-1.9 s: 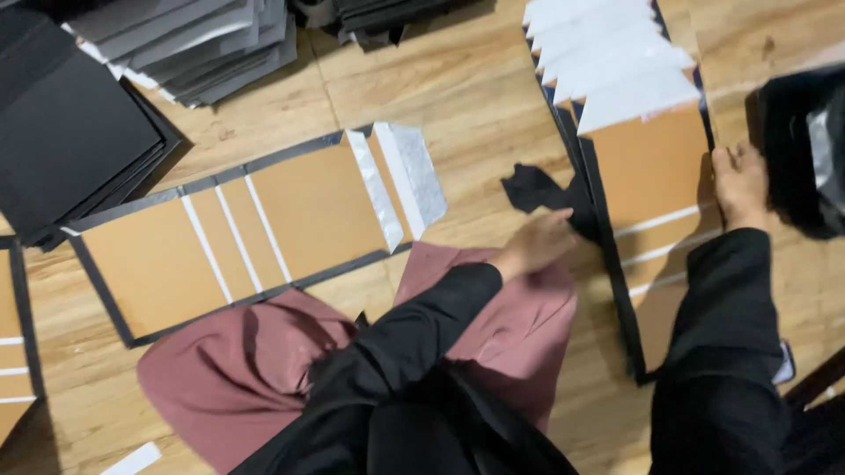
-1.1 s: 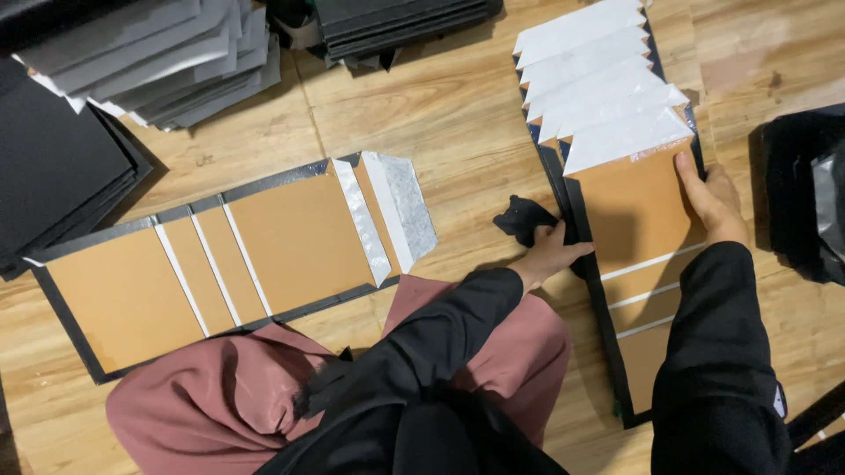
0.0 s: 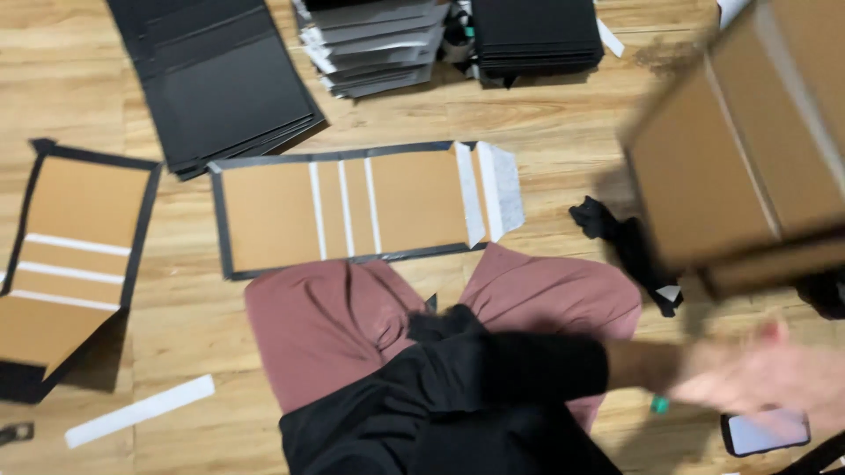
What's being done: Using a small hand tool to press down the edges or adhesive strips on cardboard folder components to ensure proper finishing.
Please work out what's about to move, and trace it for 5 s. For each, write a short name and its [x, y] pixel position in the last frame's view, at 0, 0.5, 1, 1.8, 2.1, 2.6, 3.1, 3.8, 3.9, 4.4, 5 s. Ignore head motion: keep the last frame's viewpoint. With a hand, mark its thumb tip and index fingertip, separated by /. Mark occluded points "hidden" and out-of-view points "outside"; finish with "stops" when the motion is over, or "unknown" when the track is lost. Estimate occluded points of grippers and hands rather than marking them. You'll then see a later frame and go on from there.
stack of cardboard folder covers with white flaps: hidden [327, 157] [255, 237] [271, 231] [286, 229] [387, 201] [392, 200] [380, 200] [380, 200] [380, 200] [399, 192]
cardboard folder cover with wide white flap: [363, 207] [363, 207] [363, 207] [363, 207] [494, 190] [579, 164] [586, 166] [601, 163] stops
bent cardboard folder cover with black edges: [69, 270] [69, 270] [69, 270] [69, 270] [69, 270] [69, 270] [69, 270] [71, 280] [65, 274] outside hidden
left hand: [760, 314]/[825, 358] [227, 246]/[221, 233] [203, 281]/[201, 274] [198, 280]/[205, 278] [215, 282]/[222, 281] [288, 258]/[282, 278] [214, 212]/[191, 214] [73, 336]/[102, 335] [49, 333]/[63, 341] outside [246, 158]/[228, 142]

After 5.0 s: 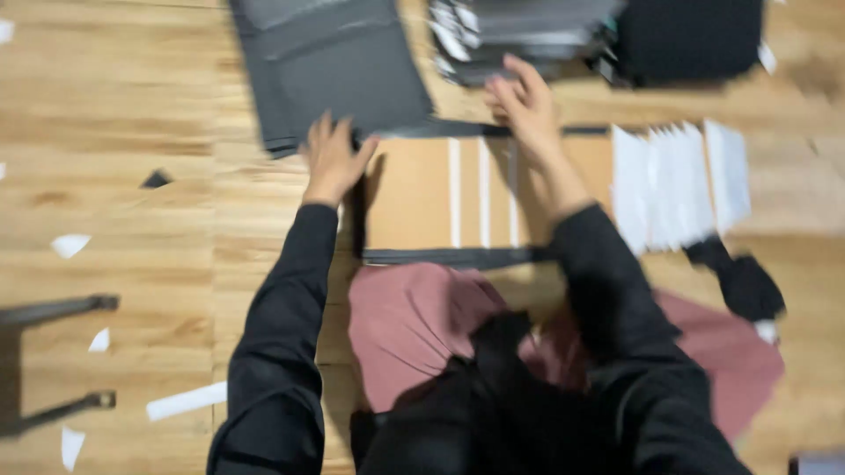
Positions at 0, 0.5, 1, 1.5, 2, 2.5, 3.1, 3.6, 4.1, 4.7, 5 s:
stack of cardboard folder covers with white flaps: [541, 191] [633, 194] stops
small green pressing tool: [744, 424] [744, 424] [744, 424] outside [585, 249] [573, 251] [575, 195] [537, 195] [542, 158] [592, 279] [603, 283]
black-edged cardboard folder cover: hidden hidden hidden hidden [431, 201] [424, 198] [416, 202] [421, 205] [424, 209] [375, 200] [350, 202]
left hand: [375, 135]/[350, 113] [548, 278]/[551, 245] [638, 320]/[622, 316] [530, 245]/[539, 201] [493, 234]/[498, 200] [568, 218]/[568, 216] [524, 230]/[547, 214] [530, 216]/[520, 216] [517, 205]/[531, 185] [472, 190]/[491, 180] [563, 222]/[585, 200]
right hand: [497, 86]/[505, 67] [814, 337]/outside [822, 361]/[842, 367] outside [562, 240]/[594, 228] [559, 255]/[560, 237] [572, 200]/[579, 182] [550, 196]/[548, 197] [547, 167]/[550, 158] [589, 290]/[597, 283] [628, 259]/[607, 269]

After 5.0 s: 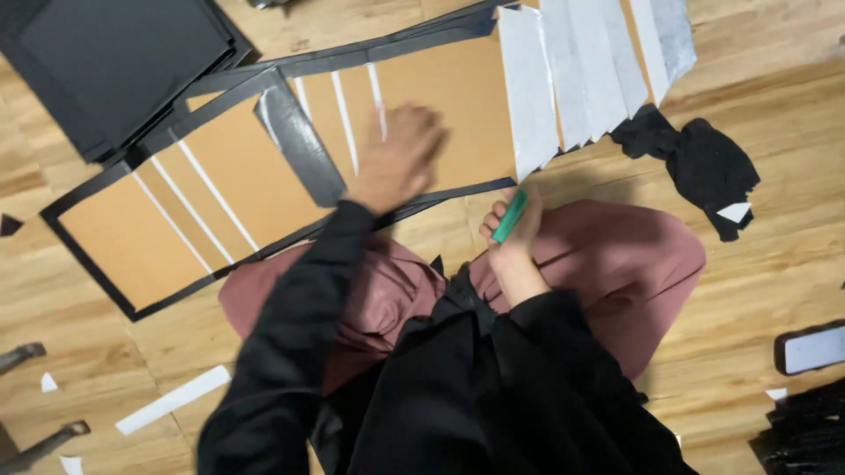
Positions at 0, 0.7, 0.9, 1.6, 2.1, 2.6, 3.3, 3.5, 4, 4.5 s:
small green pressing tool: [510, 216] [499, 208] [502, 213] [466, 23] [489, 165] [551, 200] [515, 207] [513, 205] [521, 184] [429, 44]
black-edged cardboard folder cover: [376, 125] [379, 111] [372, 119] [348, 128] [340, 144] [331, 134] [259, 170] stops
black-edged cardboard folder cover: hidden hidden hidden hidden hidden hidden [453, 134] [448, 133] [412, 113] [383, 113]
left hand: [432, 163]/[448, 128] [483, 124]/[514, 122] [492, 129]/[504, 124] [480, 149]/[482, 140] [477, 138]/[471, 138] [454, 161]/[467, 125] [448, 80]/[454, 28] [448, 77]/[459, 14] [470, 129]/[496, 112] [450, 164]/[458, 128]
right hand: [532, 183]/[511, 199] [517, 187]/[503, 192] [518, 191]/[506, 195] [464, 44]/[472, 24] [490, 173]/[498, 157] [561, 193]/[552, 191] [495, 197]/[508, 193] [487, 200]/[508, 193] [522, 166]/[522, 162] [440, 59]/[442, 50]

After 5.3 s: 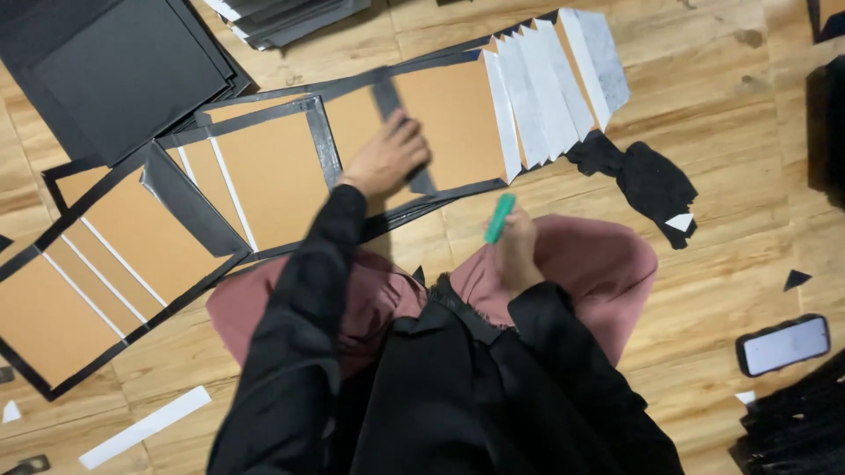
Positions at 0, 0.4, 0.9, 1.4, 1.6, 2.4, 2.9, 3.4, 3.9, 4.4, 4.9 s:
small green pressing tool: [499, 219] [500, 194] [505, 197] [446, 61] [452, 76] [509, 202] [505, 193] [507, 179] [522, 188] [427, 69] [483, 198]
black-edged cardboard folder cover: [359, 139] [335, 136] stops
black-edged cardboard folder cover: hidden [414, 104] [406, 109] [394, 107] [391, 104] [361, 132] stops
black-edged cardboard folder cover: hidden hidden hidden hidden hidden hidden [470, 121] [457, 122] [434, 116] [430, 112] [436, 117]
left hand: [417, 158]/[424, 154] [460, 136]/[491, 118] [472, 151]/[483, 132] [451, 165]/[462, 140] [449, 161]/[455, 142] [421, 173]/[435, 159] [461, 80]/[458, 32] [432, 92]/[433, 41] [474, 145]/[481, 128] [456, 157]/[464, 137] [458, 171]/[481, 145]
right hand: [495, 219]/[497, 214] [479, 180]/[498, 185] [506, 181]/[511, 174] [447, 76]/[449, 58] [450, 90]/[454, 71] [513, 179]/[513, 184] [495, 175]/[508, 178] [487, 176]/[513, 165] [517, 181]/[525, 175] [436, 87]/[434, 72] [484, 190]/[485, 185]

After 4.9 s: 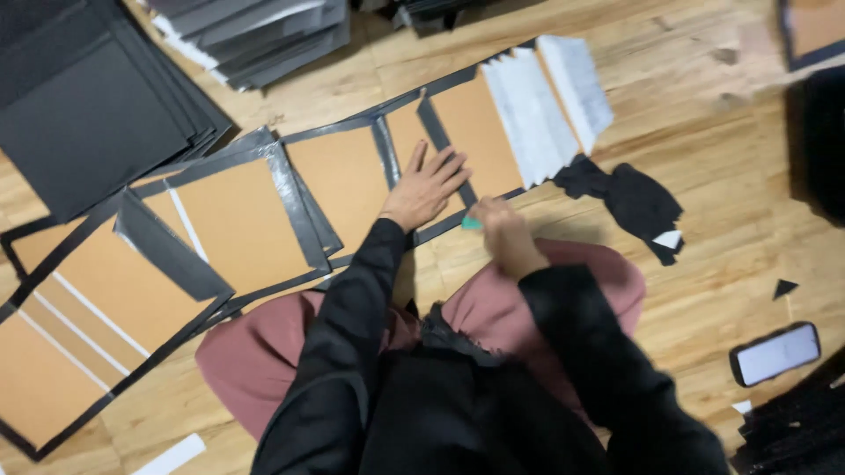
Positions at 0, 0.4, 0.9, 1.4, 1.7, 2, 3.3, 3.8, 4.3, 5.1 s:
small green pressing tool: [471, 223] [491, 222] [505, 188] [460, 117] [435, 89] [475, 189] [539, 174] [537, 164] [432, 99] [455, 148]
black-edged cardboard folder cover: [420, 145] [338, 185] stops
black-edged cardboard folder cover: hidden [420, 146] [421, 117] [407, 119] [399, 118] [401, 128] [351, 107] stops
black-edged cardboard folder cover: hidden hidden hidden hidden hidden hidden [445, 103] [441, 100] [411, 85] [404, 112]
left hand: [446, 196]/[467, 170] [407, 198]/[398, 186] [477, 143]/[482, 133] [454, 182]/[467, 144] [453, 177]/[459, 150] [452, 180]/[478, 148] [450, 182]/[496, 147] [450, 185]/[477, 154] [451, 186]/[455, 170] [446, 180]/[447, 168]
right hand: [473, 215]/[473, 210] [500, 191]/[500, 190] [493, 184]/[505, 176] [459, 124]/[462, 103] [444, 98]/[444, 86] [478, 194]/[478, 190] [537, 150]/[536, 145] [542, 162]/[544, 141] [444, 111]/[437, 96] [459, 149]/[459, 140]

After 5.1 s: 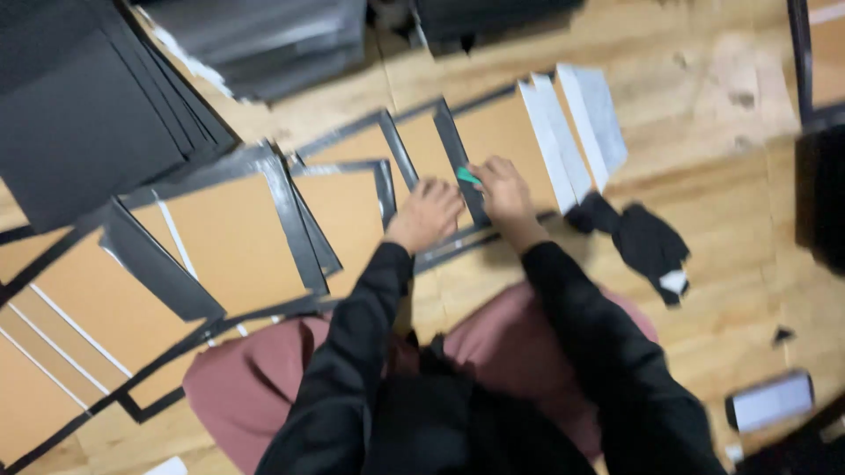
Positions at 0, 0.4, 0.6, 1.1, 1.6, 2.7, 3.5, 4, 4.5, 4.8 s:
small green pressing tool: [467, 177] [451, 142] [533, 208] [557, 219] [563, 217] [528, 227] [582, 183] [591, 142] [542, 125] [560, 202]
black-edged cardboard folder cover: [426, 156] [426, 142] [442, 152] [445, 139] stops
black-edged cardboard folder cover: hidden hidden hidden [467, 143] [462, 140] [443, 153] [419, 170] stops
left hand: [457, 211]/[458, 199] [458, 211]/[461, 190] [461, 218]/[484, 187] [505, 183]/[541, 155] [527, 187]/[552, 166] [496, 197]/[525, 173] [573, 169]/[607, 153] [542, 193]/[564, 163] [534, 195]/[547, 172] [530, 196]/[559, 170]
right hand: [472, 178]/[471, 168] [466, 149]/[459, 134] [529, 215]/[527, 210] [535, 208]/[546, 215] [570, 199]/[568, 208] [538, 227]/[537, 220] [560, 191]/[580, 178] [591, 149]/[591, 130] [545, 132]/[542, 118] [563, 204]/[566, 202]

